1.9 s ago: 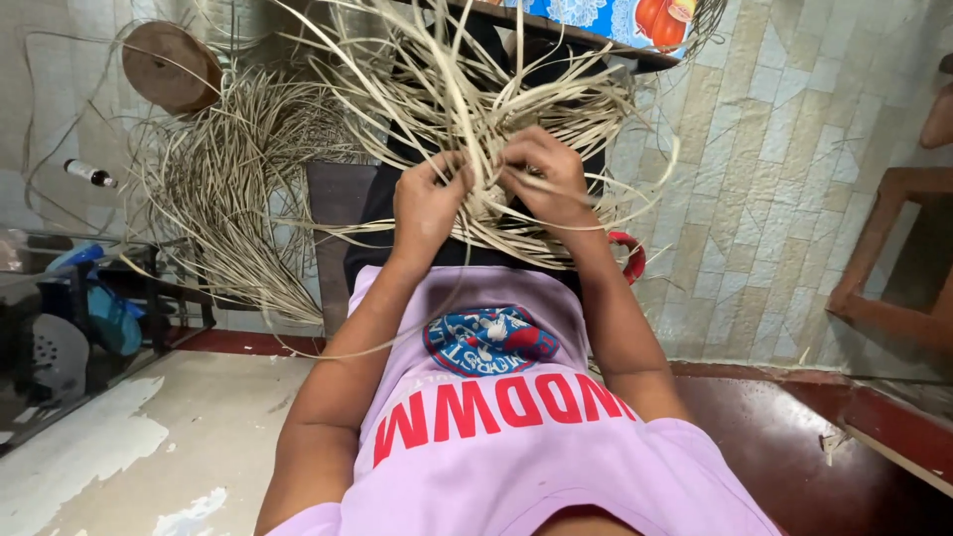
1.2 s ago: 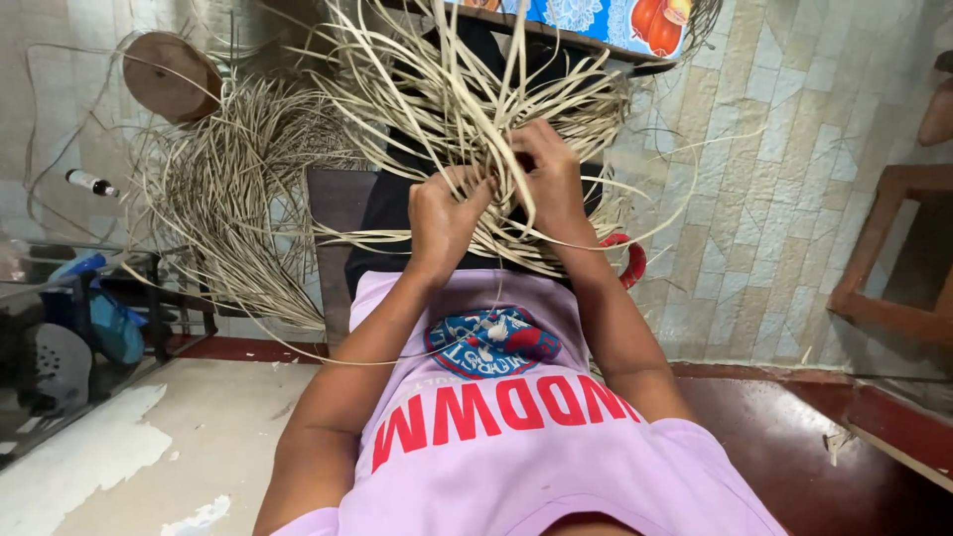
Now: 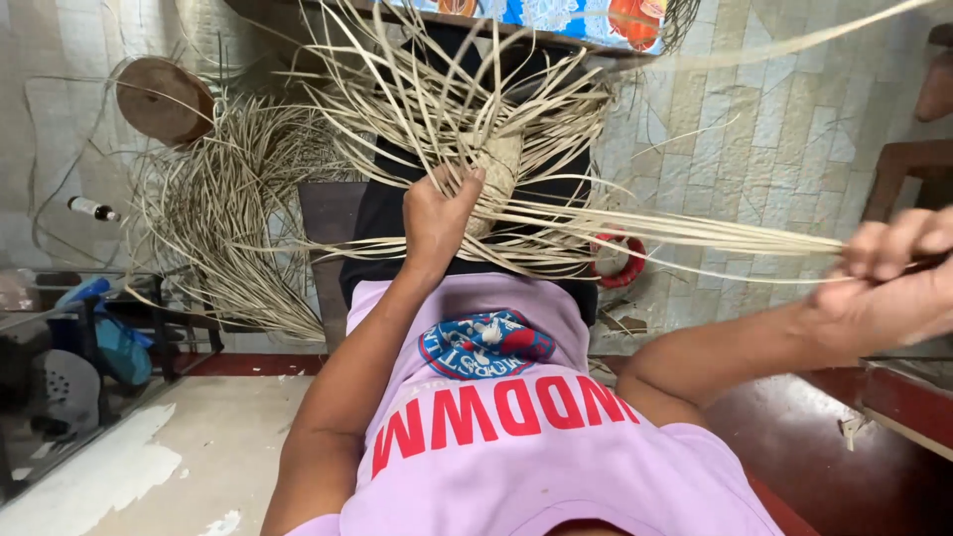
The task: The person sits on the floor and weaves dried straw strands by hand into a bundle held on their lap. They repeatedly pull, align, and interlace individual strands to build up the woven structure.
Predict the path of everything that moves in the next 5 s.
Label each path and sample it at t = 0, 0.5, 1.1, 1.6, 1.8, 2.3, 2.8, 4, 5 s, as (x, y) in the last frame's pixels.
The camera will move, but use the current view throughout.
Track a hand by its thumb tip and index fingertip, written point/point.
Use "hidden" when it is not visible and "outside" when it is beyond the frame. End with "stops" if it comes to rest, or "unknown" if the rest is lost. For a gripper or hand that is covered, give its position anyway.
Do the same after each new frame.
woven straw piece with loose strands: (494, 173) (495, 172) (492, 168) (491, 172) (480, 182) (469, 184) (480, 178) (507, 200) (503, 190)
left hand: (479, 172)/(472, 176) (494, 179)/(478, 184) (468, 177)/(460, 172) (478, 167)/(472, 169) (474, 151)/(467, 178) (444, 243)/(444, 255) (442, 190)/(438, 192) (455, 208)/(458, 215) (453, 209)/(455, 205)
right hand: (947, 225)/(910, 253) (532, 176)/(523, 166) (459, 231)/(458, 219) (446, 444)/(416, 408) (457, 261)/(482, 156) (456, 230)/(469, 159) (453, 227)/(462, 166) (532, 196)/(529, 156) (471, 219)/(460, 209)

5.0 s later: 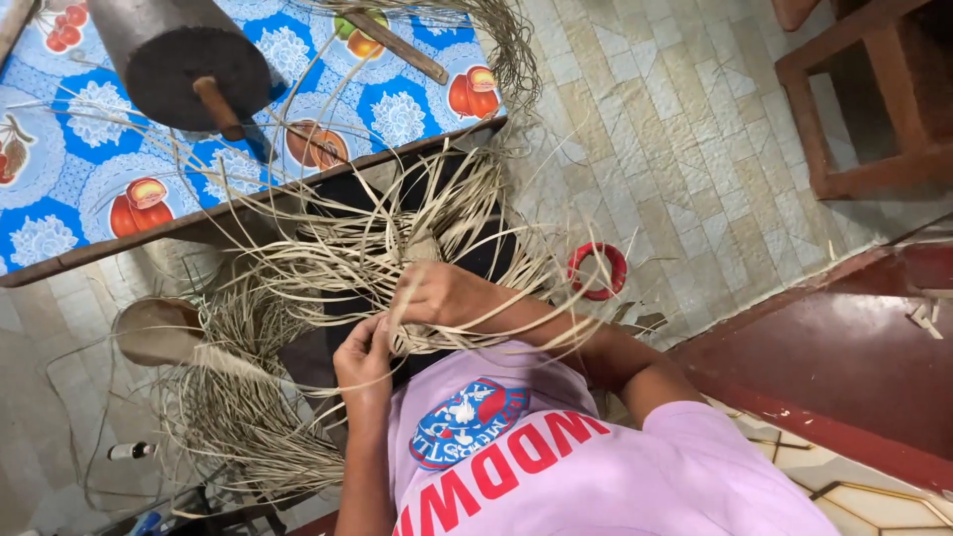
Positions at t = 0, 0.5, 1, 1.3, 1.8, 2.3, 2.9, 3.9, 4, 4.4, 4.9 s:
woven straw piece with loose strands: (417, 286) (418, 279) (422, 281) (418, 280) (420, 282) (421, 281) (420, 271) (402, 300) (401, 300) (406, 295) (414, 293)
left hand: (387, 320)/(390, 314) (383, 315)/(382, 309) (390, 313)/(394, 313) (390, 310)/(381, 303) (388, 308)/(394, 309) (388, 303)/(387, 301) (393, 294)/(394, 308) (385, 298)/(383, 289) (386, 299)/(384, 289) (388, 303)/(393, 297) (386, 296)/(385, 288)
right hand: (393, 325)/(384, 320) (373, 311)/(378, 294) (386, 302)/(389, 298) (372, 296)/(385, 289) (389, 299)/(395, 296) (401, 292)/(402, 292) (394, 272)/(384, 273) (377, 285)/(382, 278) (377, 289)/(383, 282) (394, 282)/(383, 280) (388, 245)/(393, 262)

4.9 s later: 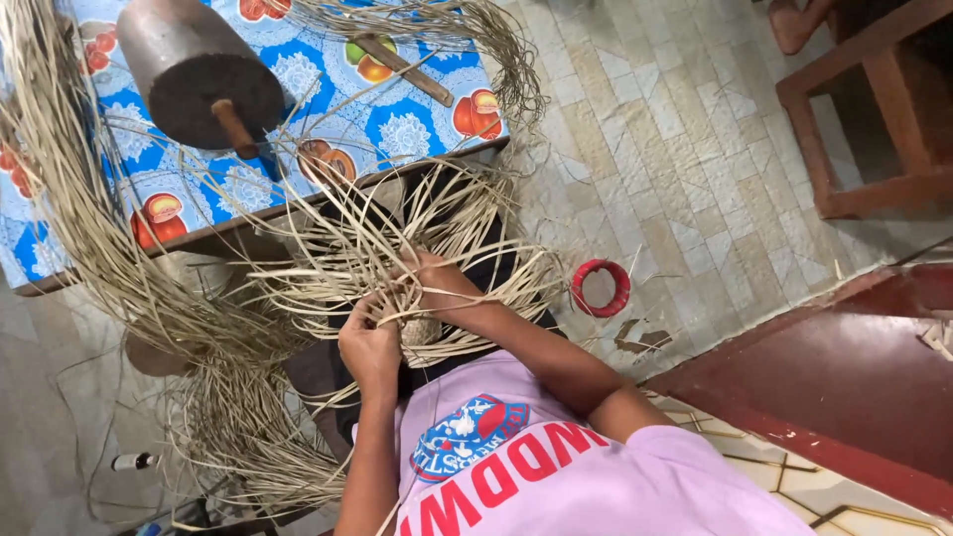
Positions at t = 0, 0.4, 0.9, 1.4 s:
right hand: (392, 260)/(397, 276) (400, 273)/(389, 261) (409, 319)/(398, 285) (418, 348)/(400, 291)

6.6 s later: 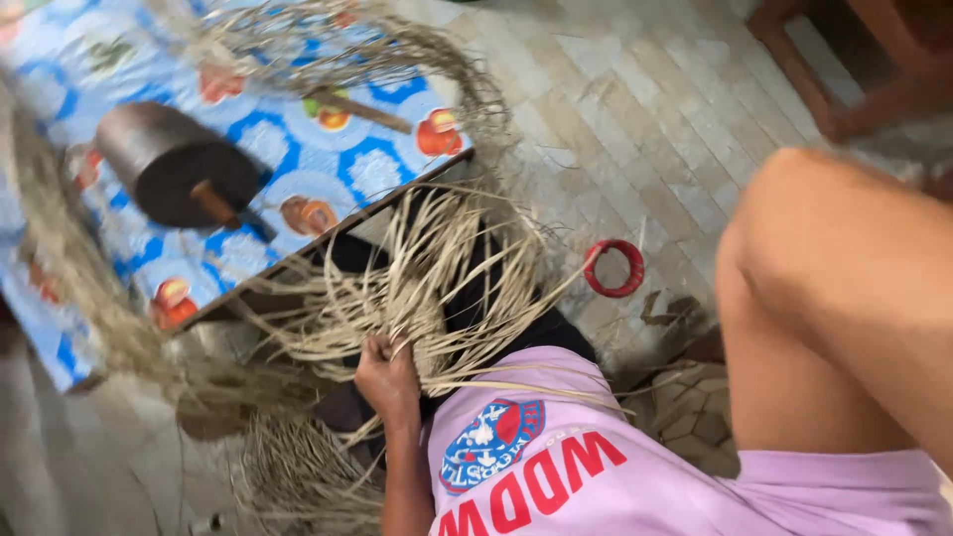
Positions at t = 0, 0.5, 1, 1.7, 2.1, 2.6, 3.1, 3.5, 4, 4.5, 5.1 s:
woven straw piece with loose strands: (420, 325) (406, 316) (406, 325) (396, 322) (391, 325) (399, 325) (399, 320) (400, 317) (384, 334) (394, 325) (389, 339)
left hand: (397, 340)/(393, 352) (397, 329)/(386, 319) (375, 320)/(361, 322) (382, 320)/(379, 320) (387, 321)/(377, 316) (385, 316)/(386, 317) (392, 307)/(395, 317) (380, 306)/(387, 310) (377, 389)/(385, 392) (373, 350)/(370, 349) (378, 359)/(385, 357)

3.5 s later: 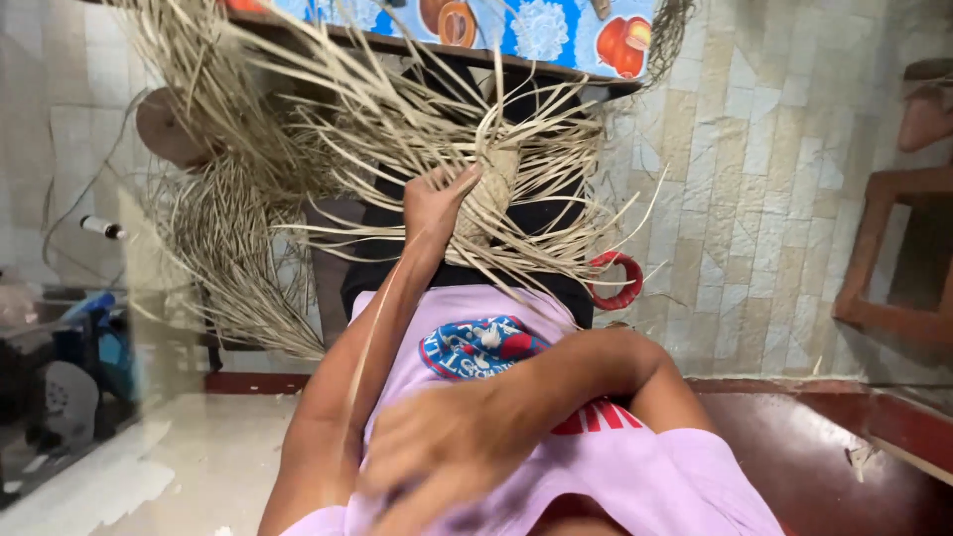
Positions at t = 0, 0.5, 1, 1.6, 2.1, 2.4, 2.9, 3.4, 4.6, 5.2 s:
woven straw piece with loose strands: (485, 191) (468, 195) (476, 193) (476, 204) (494, 210) (490, 220) (491, 212) (486, 215) (480, 219) (467, 225)
left hand: (478, 166)/(477, 174) (431, 239)/(427, 246) (440, 200)/(434, 196) (448, 214)/(452, 217) (448, 220)/(449, 225) (446, 221)/(453, 227) (447, 220)/(451, 223) (445, 223)/(448, 228) (445, 214)/(441, 220) (447, 207)/(445, 208)
right hand: (399, 492)/(381, 491) (446, 249)/(463, 172) (446, 242)/(448, 195) (485, 231)/(465, 215) (759, 267)/(777, 238) (460, 225)/(462, 208) (512, 216)/(495, 188) (443, 228)/(435, 205) (462, 230)/(456, 223) (457, 218)/(458, 212)

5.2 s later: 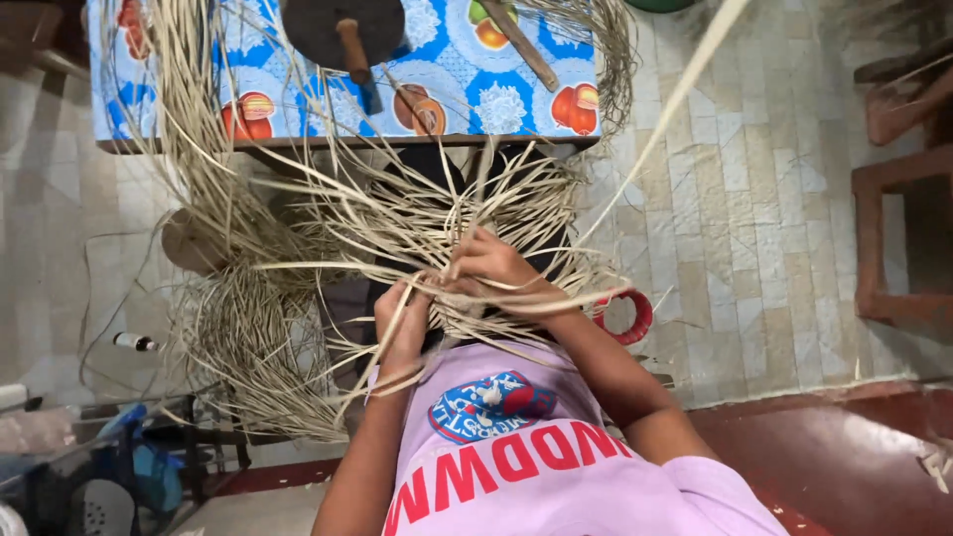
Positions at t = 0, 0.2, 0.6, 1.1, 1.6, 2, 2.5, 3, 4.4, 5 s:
left hand: (439, 279)/(438, 279) (446, 276)/(444, 278) (443, 272)/(442, 279) (450, 273)/(449, 277) (442, 272)/(444, 270) (449, 273)/(444, 277) (456, 262)/(447, 263) (453, 264)/(444, 265) (455, 256)/(453, 260) (453, 260)/(448, 266)
right hand: (448, 288)/(449, 282) (458, 285)/(451, 289) (442, 262)/(445, 261) (450, 262)/(451, 265) (464, 272)/(461, 267) (445, 261)/(443, 255) (459, 270)/(459, 267) (447, 247)/(451, 240) (449, 348)/(455, 260) (484, 296)/(476, 278)

